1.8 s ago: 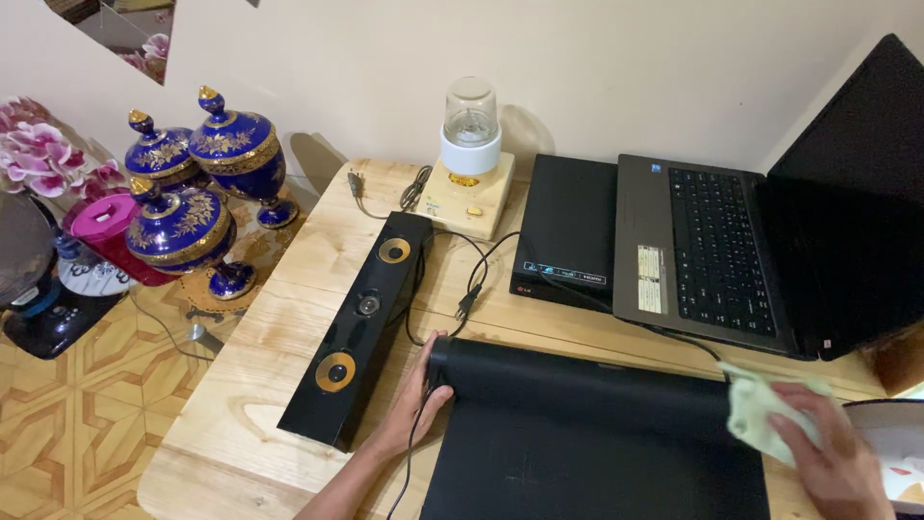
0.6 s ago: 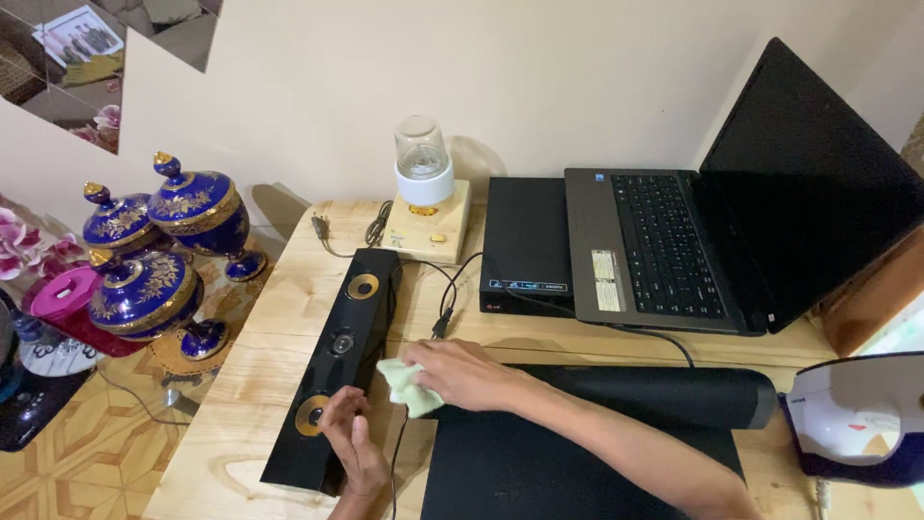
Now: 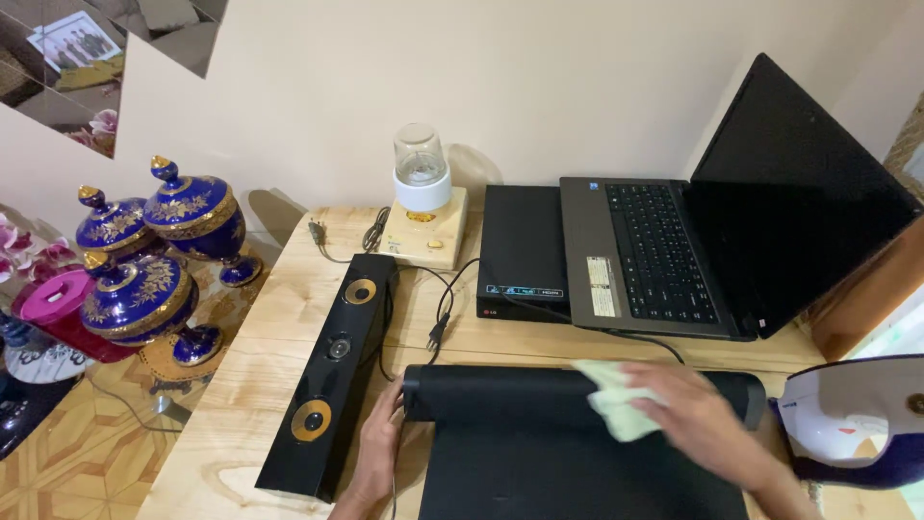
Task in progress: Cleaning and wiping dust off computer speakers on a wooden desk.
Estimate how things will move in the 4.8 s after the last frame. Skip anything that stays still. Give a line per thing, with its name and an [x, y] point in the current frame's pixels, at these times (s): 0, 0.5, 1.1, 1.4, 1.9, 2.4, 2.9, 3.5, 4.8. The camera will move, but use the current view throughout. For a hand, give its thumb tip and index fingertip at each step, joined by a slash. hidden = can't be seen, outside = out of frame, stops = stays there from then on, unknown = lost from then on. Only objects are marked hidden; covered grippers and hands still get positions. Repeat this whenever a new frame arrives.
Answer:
light green cleaning cloth: [618, 400] [709, 375] [744, 387] [751, 416] [717, 416] [540, 407] [725, 419] [579, 415] [547, 416]
matte black cylindrical soundbar: [583, 397] [585, 376] [582, 385] [585, 409] [586, 418] [594, 420] [582, 417] [592, 421] [596, 421]
left hand: [391, 412]/[402, 372] [417, 404]/[408, 372] [420, 410]/[413, 400] [425, 415]/[411, 413] [429, 414]/[411, 375] stops
right hand: [639, 407]/[627, 387] [718, 377]/[727, 363] [755, 393]/[756, 385] [767, 421]/[776, 411] [717, 414]/[719, 397] [537, 427]/[534, 408] [730, 423]/[734, 412] [572, 430]/[571, 409] [563, 443]/[555, 423]

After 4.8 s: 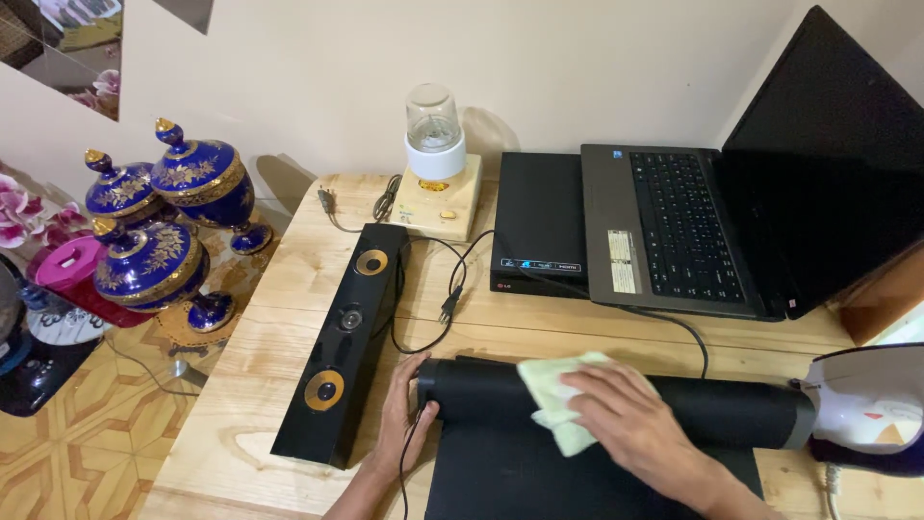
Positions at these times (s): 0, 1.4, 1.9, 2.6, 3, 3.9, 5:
light green cleaning cloth: [563, 397] [426, 376] [555, 389] [795, 411] [691, 405] [745, 414] [769, 416]
left hand: [437, 398]/[422, 353] [410, 412]/[352, 385] [430, 410]/[395, 354] [450, 408]/[425, 346] stops
right hand: [580, 425]/[572, 405] [416, 379]/[426, 361] [563, 416]/[566, 392] [809, 426]/[826, 429] [674, 434]/[677, 415] [730, 432]/[737, 418] [770, 433]/[774, 413]

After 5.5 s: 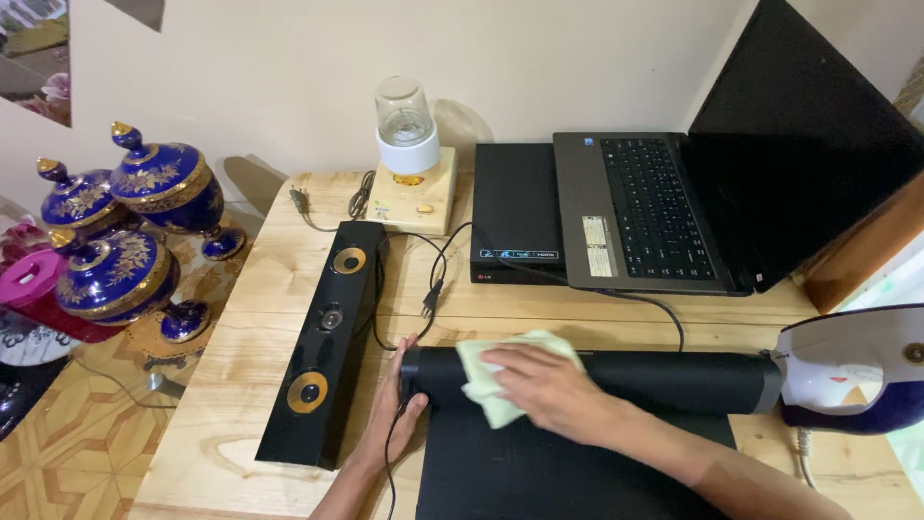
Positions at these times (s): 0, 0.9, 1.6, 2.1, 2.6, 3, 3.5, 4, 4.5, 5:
light green cleaning cloth: [505, 373] [730, 382] [437, 366] [592, 376] [708, 378] [540, 371] [629, 377] [688, 378] [482, 369] [639, 371]
left hand: [427, 392]/[400, 335] [419, 389]/[400, 340] [390, 427]/[355, 350] [425, 395]/[392, 337] [432, 396]/[397, 338] [426, 392]/[397, 336] [412, 384]/[398, 337] [414, 382]/[397, 337] stops
right hand: [504, 394]/[502, 381] [731, 399]/[736, 383] [447, 382]/[436, 379] [605, 403]/[594, 383] [707, 396]/[711, 374] [539, 395]/[534, 380] [636, 394]/[628, 377] [678, 395]/[667, 378] [490, 390]/[475, 377] [639, 387]/[637, 370]

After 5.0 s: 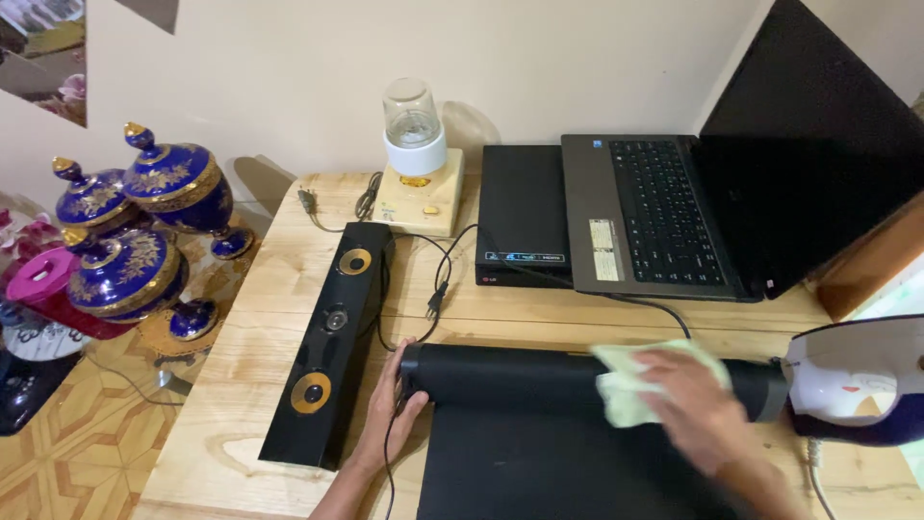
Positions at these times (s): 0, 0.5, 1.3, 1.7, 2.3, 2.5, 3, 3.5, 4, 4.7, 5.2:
light green cleaning cloth: [647, 380] [769, 372] [607, 373] [445, 362] [423, 362] [481, 368] [749, 375] [706, 372] [532, 366] [786, 368] [617, 368]
left hand: [426, 390]/[401, 339] [430, 389]/[405, 340] [423, 391]/[398, 338] [341, 400]/[299, 370] [351, 399]/[320, 360] [389, 378]/[378, 340] [428, 387]/[405, 337] stops
right hand: [647, 396]/[645, 379] [780, 375]/[791, 379] [592, 389]/[591, 366] [444, 366]/[439, 345] [428, 366]/[418, 348] [501, 376]/[485, 350] [753, 388]/[760, 372] [692, 380]/[699, 370] [529, 380]/[530, 363] [794, 384]/[794, 391] [605, 384]/[604, 369]

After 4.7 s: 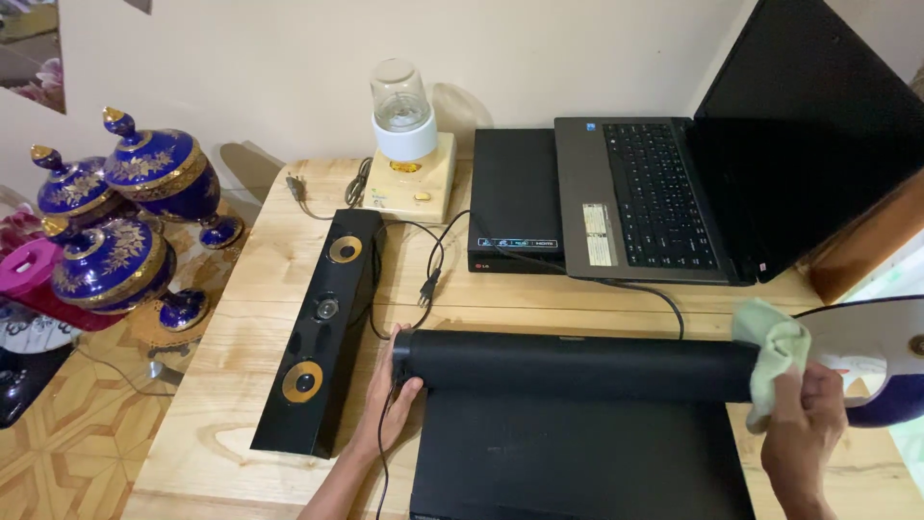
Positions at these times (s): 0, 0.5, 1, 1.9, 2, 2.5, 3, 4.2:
light green cleaning cloth: [774, 355] [607, 358] [731, 346] [460, 348] [466, 349] [693, 352] [583, 354] [546, 358]
right hand: [782, 371]/[782, 378] [595, 374]/[594, 360] [731, 345]/[737, 340] [450, 342]/[456, 333] [441, 369]/[451, 347] [698, 354]/[700, 354] [574, 379]/[571, 354] [570, 359]/[559, 346]

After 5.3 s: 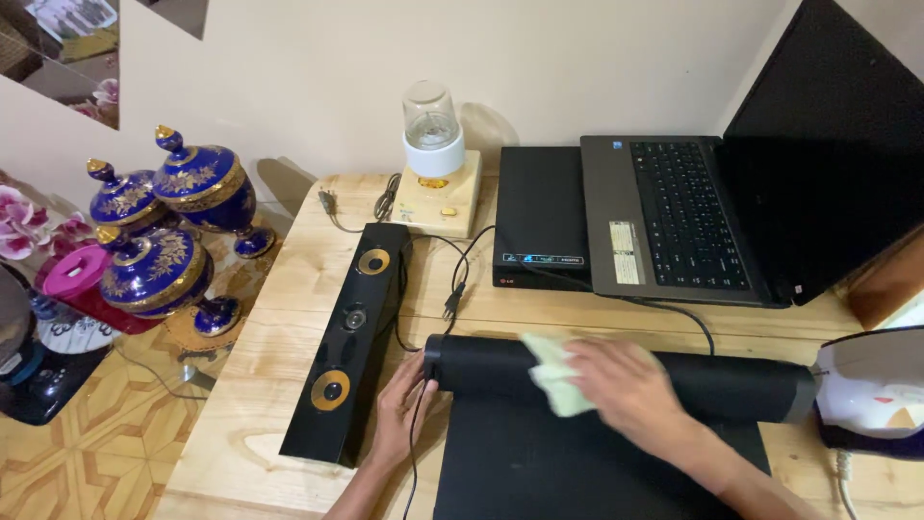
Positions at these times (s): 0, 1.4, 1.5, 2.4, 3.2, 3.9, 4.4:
light green cleaning cloth: [560, 373] [529, 363] [510, 363] [805, 363] [772, 379] [848, 380] [612, 340]
matte black cylindrical soundbar: [618, 378] [626, 374] [627, 378] [621, 373] [615, 367] [623, 369] [607, 331]
left hand: [434, 382]/[426, 350] [440, 381]/[434, 350] [440, 381]/[434, 349] [439, 385]/[437, 357] [436, 386]/[435, 363] [438, 385]/[434, 361] [439, 386]/[441, 365]
right hand: [578, 381]/[575, 360] [528, 396]/[520, 382] [511, 388]/[502, 374] [820, 366]/[831, 367] [739, 392]/[775, 352] [837, 380]/[870, 340] [627, 384]/[600, 347]

